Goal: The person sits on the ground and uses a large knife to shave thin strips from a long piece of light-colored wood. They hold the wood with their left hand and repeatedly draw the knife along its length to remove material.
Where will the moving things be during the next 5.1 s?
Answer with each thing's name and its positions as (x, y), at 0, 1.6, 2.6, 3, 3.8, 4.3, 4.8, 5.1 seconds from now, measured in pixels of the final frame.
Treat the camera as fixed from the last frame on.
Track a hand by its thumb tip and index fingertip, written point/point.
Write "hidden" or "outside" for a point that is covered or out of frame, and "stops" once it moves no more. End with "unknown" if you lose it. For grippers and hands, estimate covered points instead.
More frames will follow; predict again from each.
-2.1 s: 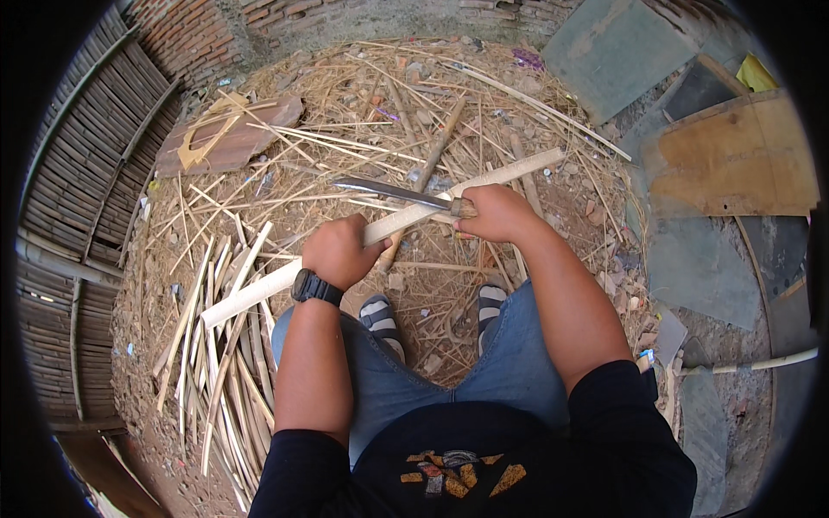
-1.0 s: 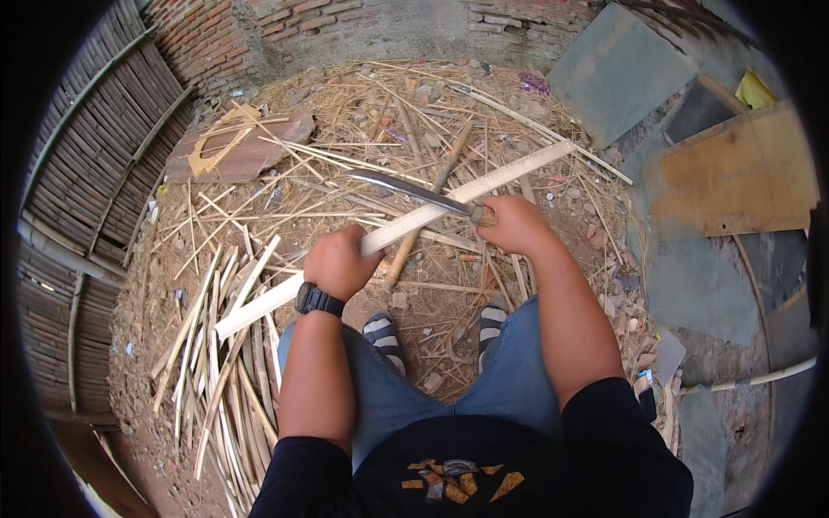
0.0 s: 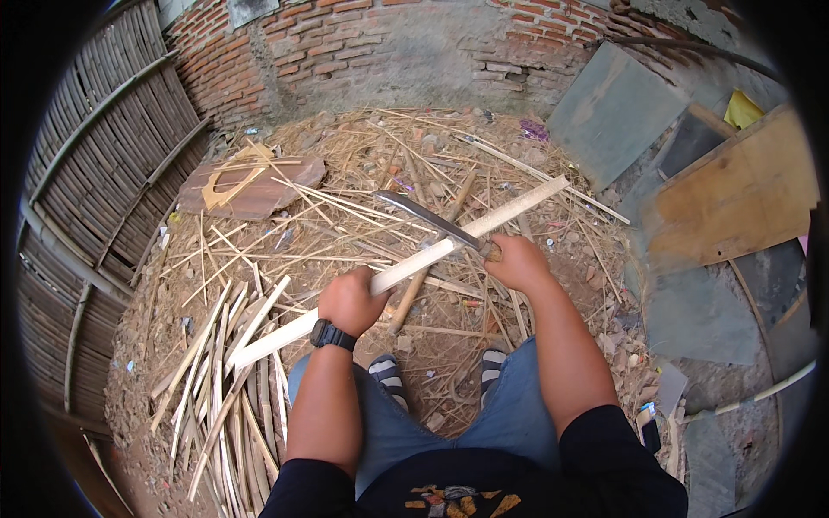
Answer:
long pale bamboo slat: (404, 268) (401, 275) (405, 282) (402, 285) (399, 298) (399, 299) (401, 298) (395, 278)
large knife with wooden handle: (438, 221) (422, 242) (415, 258) (411, 264) (402, 282) (400, 284) (401, 283) (419, 264)
left hand: (391, 291)/(369, 288) (391, 294)/(369, 289) (398, 299)/(376, 292) (399, 302)/(377, 294) (407, 311)/(382, 299) (409, 313)/(384, 298) (411, 314)/(385, 298) (387, 298)/(363, 292)
right hand: (486, 268)/(491, 249) (479, 279)/(480, 255) (471, 288)/(475, 271) (466, 291)/(469, 273) (459, 304)/(459, 286) (459, 306)/(459, 287) (458, 305)/(460, 287) (479, 289)/(486, 274)

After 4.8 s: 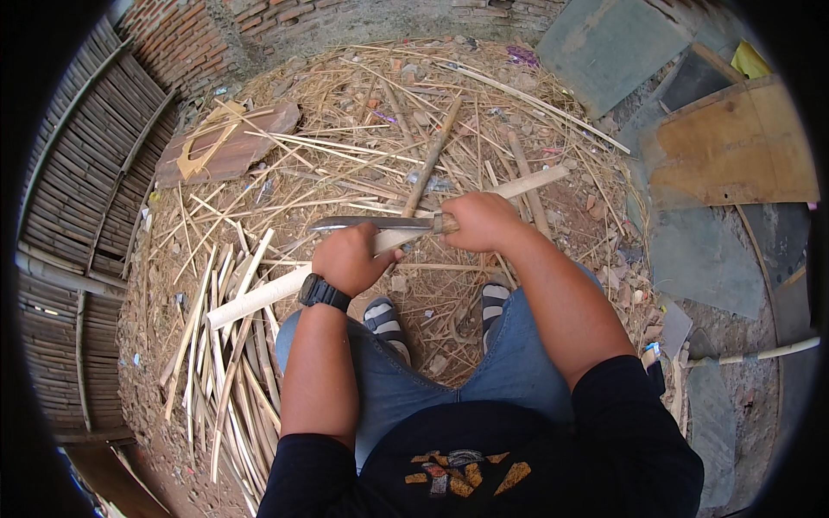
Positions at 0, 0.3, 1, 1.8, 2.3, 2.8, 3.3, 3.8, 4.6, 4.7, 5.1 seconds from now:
long pale bamboo slat: (387, 240) (378, 218) (381, 203) (387, 201) (383, 207) (384, 209) (386, 213) (392, 219) (395, 216) (396, 214) (386, 208)
large knife with wooden handle: (386, 223) (404, 199) (435, 143) (398, 185) (406, 175) (417, 161) (410, 169) (406, 183) (392, 203) (395, 198) (393, 192)
left hand: (400, 255)/(370, 241) (372, 241)/(345, 238) (367, 229)/(345, 228) (369, 231)/(347, 229) (367, 232)/(347, 231) (374, 231)/(351, 231) (377, 237)/(353, 233) (385, 240)/(363, 234) (383, 239)/(360, 235) (382, 239)/(358, 234) (373, 233)/(349, 232)
right hand: (452, 242)/(452, 221) (474, 223)/(480, 205) (488, 194)/(493, 173) (466, 211)/(469, 187) (467, 212)/(470, 186) (475, 203)/(484, 184) (469, 210)/(475, 186) (465, 218)/(472, 195) (458, 229)/(456, 204) (460, 224)/(458, 201) (462, 220)/(465, 196)

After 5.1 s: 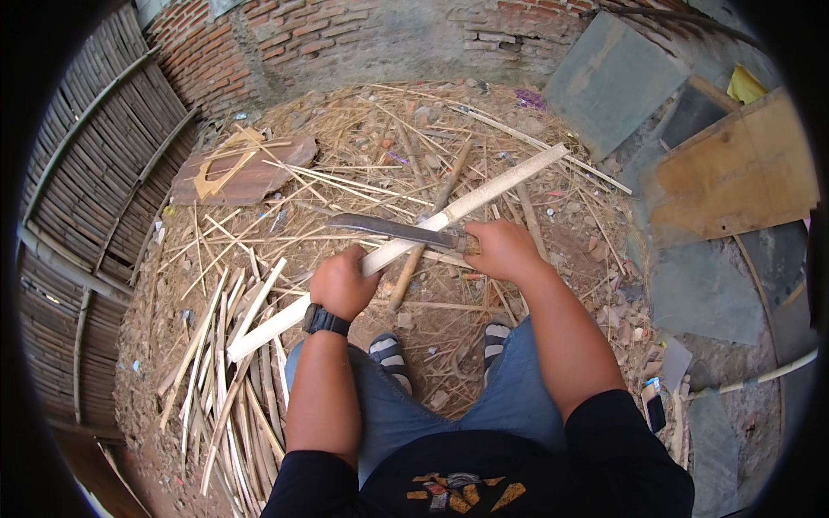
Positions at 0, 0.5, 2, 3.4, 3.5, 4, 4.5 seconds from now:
long pale bamboo slat: (398, 246) (395, 242) (397, 226) (400, 235) (401, 234) (397, 240) (399, 254)
large knife with wooden handle: (404, 232) (404, 224) (412, 206) (422, 200) (436, 188) (436, 193) (425, 209)
right hand: (467, 260)/(471, 237) (467, 254)/(472, 234) (472, 248)/(476, 229) (473, 243)/(480, 217) (479, 239)/(488, 214) (478, 242)/(489, 215) (474, 254)/(480, 230)

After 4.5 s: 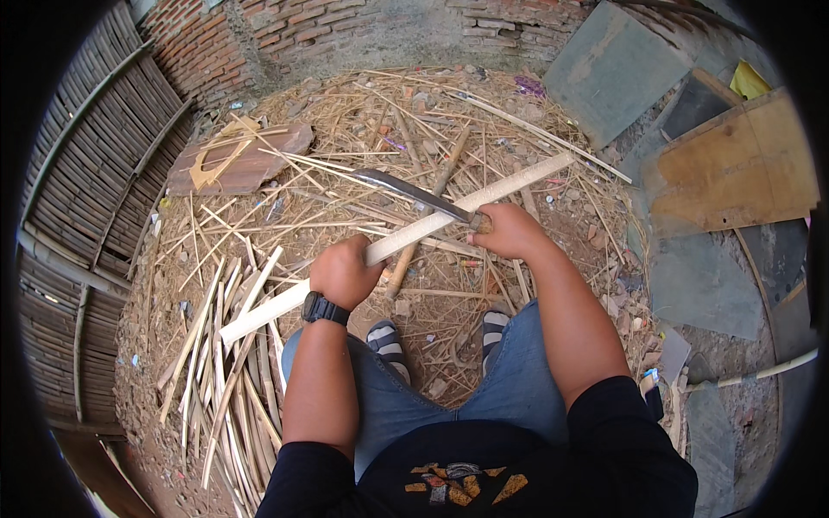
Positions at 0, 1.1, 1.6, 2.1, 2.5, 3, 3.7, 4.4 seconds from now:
long pale bamboo slat: (396, 241) (394, 222) (394, 210) (388, 217) (390, 213) (394, 210) (389, 210) (430, 212)
large knife with wooden handle: (422, 196) (460, 153) (454, 148) (459, 151) (437, 164) (431, 168) (466, 144) (456, 180)
left hand: (387, 261)/(364, 255) (368, 252)/(354, 246) (369, 245)/(349, 245) (373, 248)/(350, 248) (373, 246)/(349, 246) (370, 245)/(348, 244) (367, 246)/(344, 246) (427, 237)/(399, 234)
right hand: (472, 242)/(478, 217) (490, 208)/(501, 197) (482, 211)/(491, 197) (486, 208)/(496, 193) (481, 219)/(494, 199) (475, 219)/(487, 205) (484, 209)/(502, 192) (508, 236)/(514, 218)

